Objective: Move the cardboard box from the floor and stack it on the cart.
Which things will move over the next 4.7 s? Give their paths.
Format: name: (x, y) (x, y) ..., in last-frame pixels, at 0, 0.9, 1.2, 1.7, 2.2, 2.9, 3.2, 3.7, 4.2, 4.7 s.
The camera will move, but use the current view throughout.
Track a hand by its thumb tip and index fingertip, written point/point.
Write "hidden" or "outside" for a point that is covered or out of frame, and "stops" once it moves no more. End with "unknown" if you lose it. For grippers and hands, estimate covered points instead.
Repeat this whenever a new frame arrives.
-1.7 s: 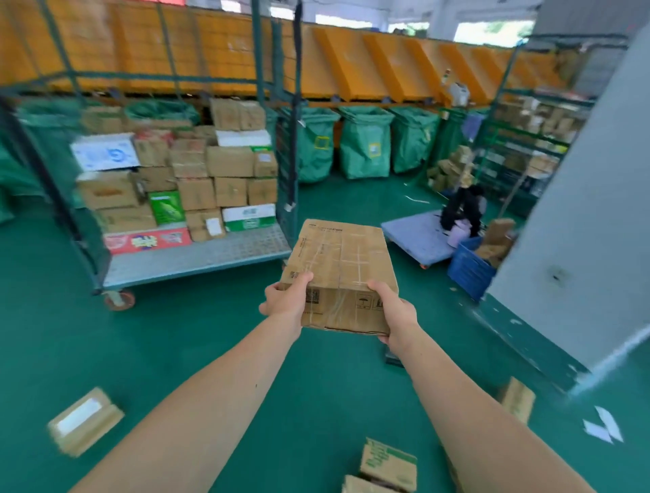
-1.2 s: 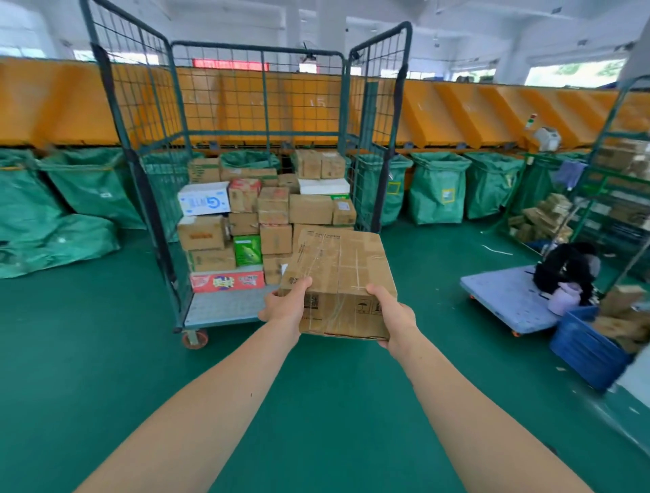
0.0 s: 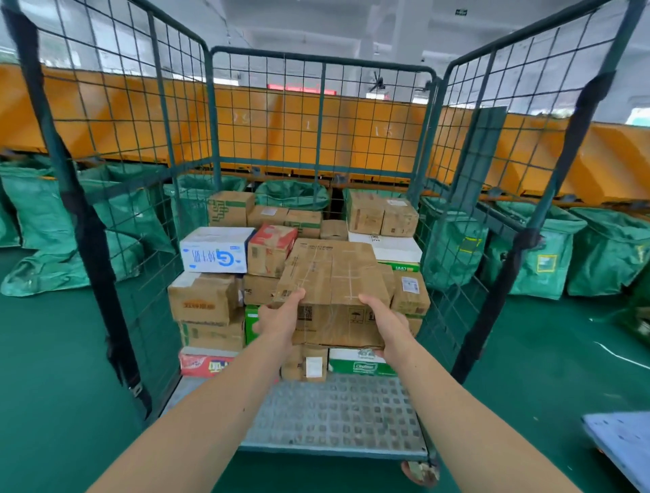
taped brown cardboard box: (332, 290) (326, 215) (330, 209) (330, 207) (330, 204) (321, 201) (321, 201) hidden hidden hidden
left hand: (302, 286)/(271, 302) (313, 206)/(295, 224) (317, 202)/(305, 220) (318, 208)/(305, 217) (321, 206)/(307, 217) (339, 209)/(340, 208) (365, 234)/(366, 233) (437, 335)/(437, 338) outside unknown
right hand: (359, 293)/(380, 308) (338, 213)/(346, 228) (341, 207)/(346, 219) (342, 212)/(348, 220) (338, 217)/(348, 221) (356, 217)/(363, 220) (380, 245)/(390, 247) (436, 382)/(459, 398) outside unknown

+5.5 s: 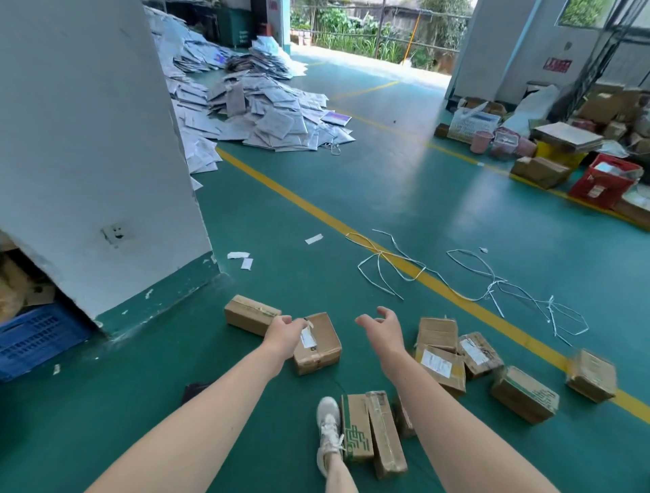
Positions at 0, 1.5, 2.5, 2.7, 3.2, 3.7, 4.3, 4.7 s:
cardboard box with torn white label: (317, 343) (310, 335) (315, 281) (309, 258) (257, 216) (160, 230) hidden hidden
left hand: (306, 321)/(292, 318) (302, 355)/(290, 360) (297, 281)/(285, 294) (290, 257)/(277, 272) (230, 221)/(217, 246) (111, 246)/(93, 282) unknown
right hand: (357, 318)/(376, 308) (328, 344)/(334, 343) (328, 270)/(335, 280) (325, 248)/(332, 257) (277, 201)/(283, 209) (187, 205)/(191, 209) outside unknown

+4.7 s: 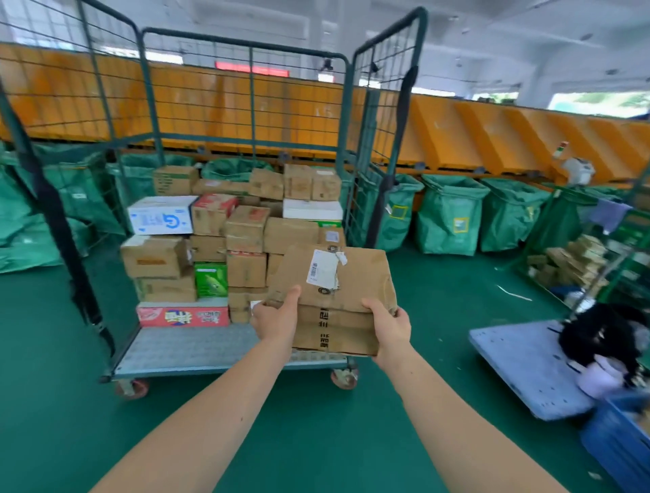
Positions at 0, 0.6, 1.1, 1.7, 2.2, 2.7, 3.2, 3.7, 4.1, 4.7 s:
cardboard box with torn white label: (333, 298) (289, 220) (262, 193) (225, 170) (222, 165) (227, 169) (228, 166) (229, 169) (229, 169) hidden
left hand: (300, 280)/(271, 300) (266, 205)/(249, 227) (242, 178)/(227, 202) (208, 159)/(198, 178) (209, 157)/(198, 168) (215, 166)/(205, 175) (223, 165)/(218, 171) (203, 170)/(204, 169) (168, 177)/(170, 178) (53, 236)/(47, 236)
right hand: (362, 297)/(375, 299) (307, 213)/(319, 221) (277, 190)/(289, 193) (237, 162)/(248, 172) (234, 161)/(243, 168) (237, 165)/(245, 170) (235, 171)/(238, 168) (221, 165)/(226, 164) (190, 174)/(192, 173) (86, 221)/(79, 222)

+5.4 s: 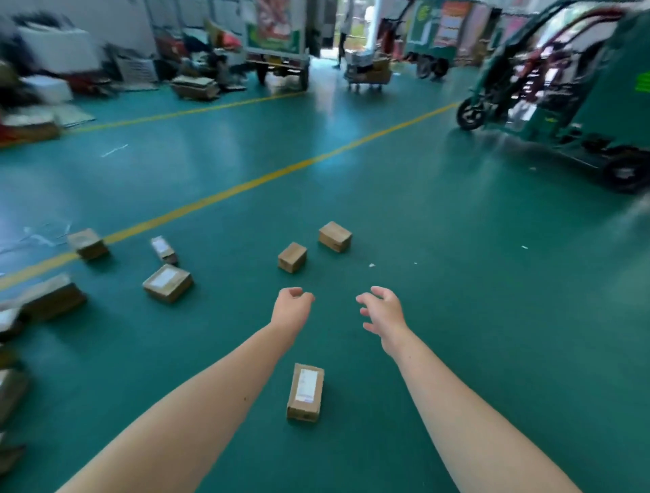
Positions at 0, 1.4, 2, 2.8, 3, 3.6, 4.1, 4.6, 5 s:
Beneunder cardboard box: (168, 283) (168, 283) (168, 283) (168, 283) (167, 283) (166, 278) (120, 232) (43, 178) outside
left hand: (309, 297)/(302, 293) (105, 197)/(98, 204) (106, 180)/(101, 189) (153, 274)/(149, 284) (157, 284)/(155, 295) (156, 277)/(158, 289) (100, 224)/(108, 245) (19, 163)/(24, 187) outside
right hand: (360, 296)/(370, 288) (136, 181)/(150, 179) (131, 172)/(141, 172) (173, 262)/(181, 259) (174, 270)/(183, 268) (169, 266)/(172, 268) (118, 214)/(125, 221) (48, 159)/(53, 165) outside

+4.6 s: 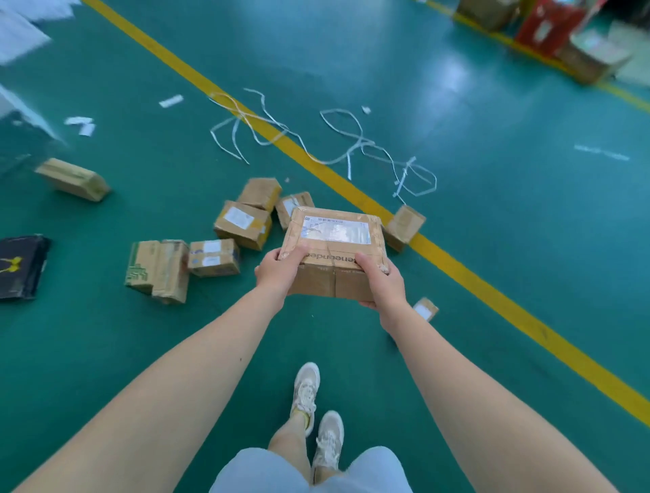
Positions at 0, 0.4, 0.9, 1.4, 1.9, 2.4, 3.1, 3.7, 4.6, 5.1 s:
Beneunder cardboard box: (333, 252) (181, 221) outside hidden hidden hidden hidden hidden hidden hidden
left hand: (305, 240)/(295, 249) (122, 226)/(123, 240) outside unknown
right hand: (358, 252)/(365, 251) (208, 212)/(232, 206) outside unknown

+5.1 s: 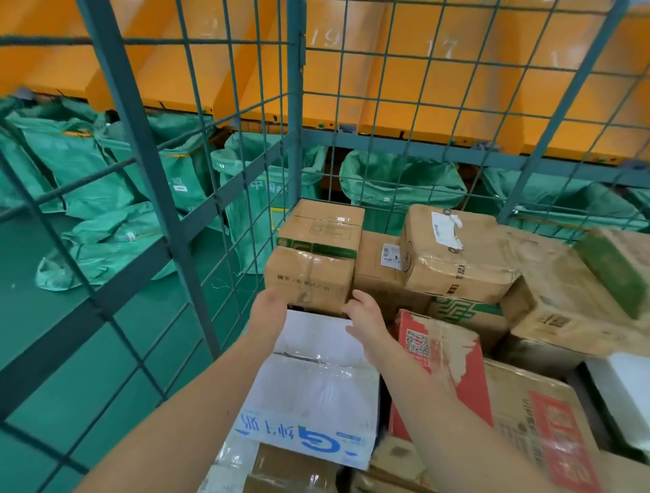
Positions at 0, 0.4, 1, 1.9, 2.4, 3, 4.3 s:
left hand: (283, 296)/(291, 299) (364, 333)/(365, 334) outside unknown
right hand: (346, 308)/(353, 292) (420, 351)/(427, 337) outside unknown

